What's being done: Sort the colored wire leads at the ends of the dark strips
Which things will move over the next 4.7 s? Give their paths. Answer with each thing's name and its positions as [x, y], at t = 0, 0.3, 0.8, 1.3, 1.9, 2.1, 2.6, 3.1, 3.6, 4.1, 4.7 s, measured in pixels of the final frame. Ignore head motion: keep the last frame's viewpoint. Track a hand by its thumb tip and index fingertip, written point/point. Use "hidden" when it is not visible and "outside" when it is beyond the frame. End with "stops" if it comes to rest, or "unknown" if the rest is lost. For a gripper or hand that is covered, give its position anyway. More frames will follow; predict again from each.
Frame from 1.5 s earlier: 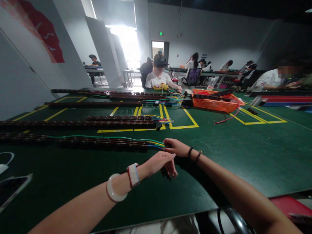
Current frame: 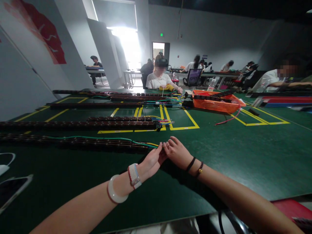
bunch of colored wire leads: [154, 146] [155, 147] [163, 148] [164, 147] [167, 149] [168, 150] [167, 150] stops
long green wire lead: [144, 143] [145, 143] [145, 143] [145, 143] [145, 143] [146, 143] [149, 143] [153, 139] stops
yellow wire lead with red tip: [154, 145] [154, 145] [158, 146] [157, 146] [164, 148] stops
right hand: [166, 149]/[162, 145] [164, 152]/[161, 147] [166, 153]/[169, 154] [168, 150]/[166, 147] [175, 147]/[182, 154] [181, 162]/[182, 168] [180, 174]/[173, 178] [178, 142]/[181, 150] [175, 134]/[179, 137] [174, 137]/[180, 143] [175, 169]/[176, 156]

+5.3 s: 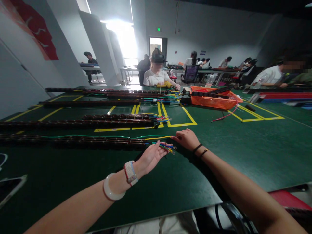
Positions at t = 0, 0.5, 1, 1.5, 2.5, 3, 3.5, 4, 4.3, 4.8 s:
left hand: [161, 142]/[165, 142] [161, 143]/[165, 143] [161, 143]/[167, 144] [162, 141]/[168, 144] [161, 142]/[167, 147] [161, 142]/[167, 147] [176, 157]/[176, 173] stops
right hand: [171, 138]/[179, 140] [170, 139]/[176, 141] [173, 152]/[174, 143] [170, 147]/[173, 146] [168, 143]/[176, 144] [168, 153]/[173, 151] [169, 157]/[173, 156] [171, 150]/[175, 151] [182, 126]/[180, 133] [165, 144]/[166, 138]

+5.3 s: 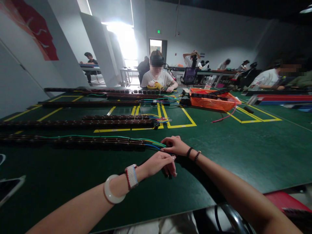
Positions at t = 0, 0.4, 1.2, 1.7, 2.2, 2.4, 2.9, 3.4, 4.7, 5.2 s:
bunch of colored wire leads: [156, 144] [156, 144] [151, 143] [160, 142] [160, 143] [160, 142] [162, 143] [164, 144] [160, 145] [164, 145]
yellow wire lead with red tip: [155, 142] [155, 143] [150, 141] [158, 142] [158, 142] [158, 142] [160, 143] stops
left hand: [176, 156]/[176, 171] [175, 153]/[176, 166] [159, 140]/[164, 141] [159, 140]/[165, 141] [159, 140]/[165, 138] [160, 141]/[167, 141] [159, 141]/[165, 141] [159, 139]/[167, 142] [158, 139]/[165, 140] [161, 141]/[164, 141]
right hand: [161, 151]/[162, 145] [160, 149]/[161, 147] [163, 145]/[156, 141] [165, 143]/[168, 141] [166, 145]/[168, 145] [169, 145]/[167, 144] [170, 148]/[166, 141] [174, 152]/[181, 149] [168, 149]/[174, 166] [174, 135]/[179, 144]

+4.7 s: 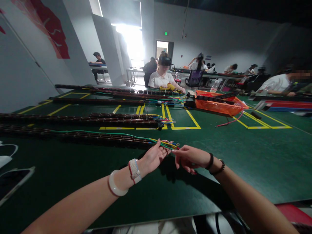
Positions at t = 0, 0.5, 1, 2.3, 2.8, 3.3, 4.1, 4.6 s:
long green wire lead: [148, 139] [154, 136] stops
right hand: [172, 150]/[177, 167] [178, 137]/[183, 146] [176, 132]/[177, 135] [173, 155]/[180, 155] [172, 141]/[177, 143] [172, 140]/[178, 142] [172, 148]/[176, 148] [170, 143]/[176, 147]

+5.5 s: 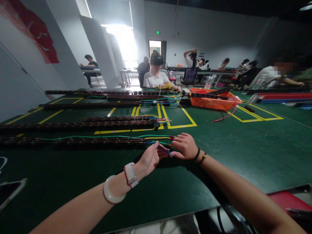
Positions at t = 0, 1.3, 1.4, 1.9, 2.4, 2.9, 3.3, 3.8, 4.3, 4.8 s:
bunch of colored wire leads: [162, 148] [158, 145] [158, 145] [160, 145] [158, 143] [156, 143] [156, 143] [153, 143] [164, 145] [162, 143]
long green wire lead: [150, 135] [150, 135] [150, 135] [150, 135] [149, 136] [147, 138] [147, 139] [146, 140] stops
yellow wire lead with red tip: [159, 138] [159, 138] [159, 138] [159, 138] [156, 139] [155, 141] [154, 142] [152, 142] [160, 144] [160, 143]
left hand: [159, 142]/[164, 147] [170, 148]/[172, 163] [170, 148]/[172, 163] [169, 147]/[171, 163] [170, 148]/[172, 163] [171, 148]/[172, 163] [168, 145]/[173, 156] [161, 141]/[164, 142] stops
right hand: [168, 153]/[174, 149] [167, 155]/[171, 156] [167, 155]/[171, 155] [173, 132]/[175, 133] [163, 147]/[163, 137] [161, 148]/[162, 144] [162, 145]/[162, 144] [163, 145]/[159, 142] [166, 137]/[167, 140] [162, 145]/[163, 149]

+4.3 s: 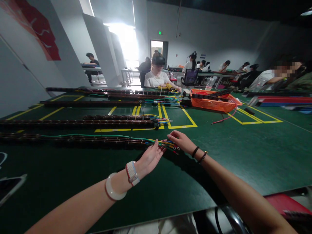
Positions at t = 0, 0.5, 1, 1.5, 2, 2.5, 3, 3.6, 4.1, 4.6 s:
bunch of colored wire leads: [165, 144] [163, 142] [158, 142] [163, 145] stops
long green wire lead: [145, 138] [145, 139] [144, 139] [145, 140] [144, 139] [146, 139] [150, 135] stops
yellow wire lead with red tip: [161, 143] [161, 142] [153, 141] [160, 144] [161, 145] [162, 146] [162, 147] [162, 147] [161, 146] [160, 140]
right hand: [167, 137]/[168, 140] [163, 145]/[163, 149] [166, 147]/[162, 143] [169, 158]/[173, 148] [172, 161]/[178, 166] [174, 144]/[178, 149] [172, 133]/[174, 135] [172, 133]/[177, 135] [172, 168]/[170, 155] [173, 139]/[179, 142]

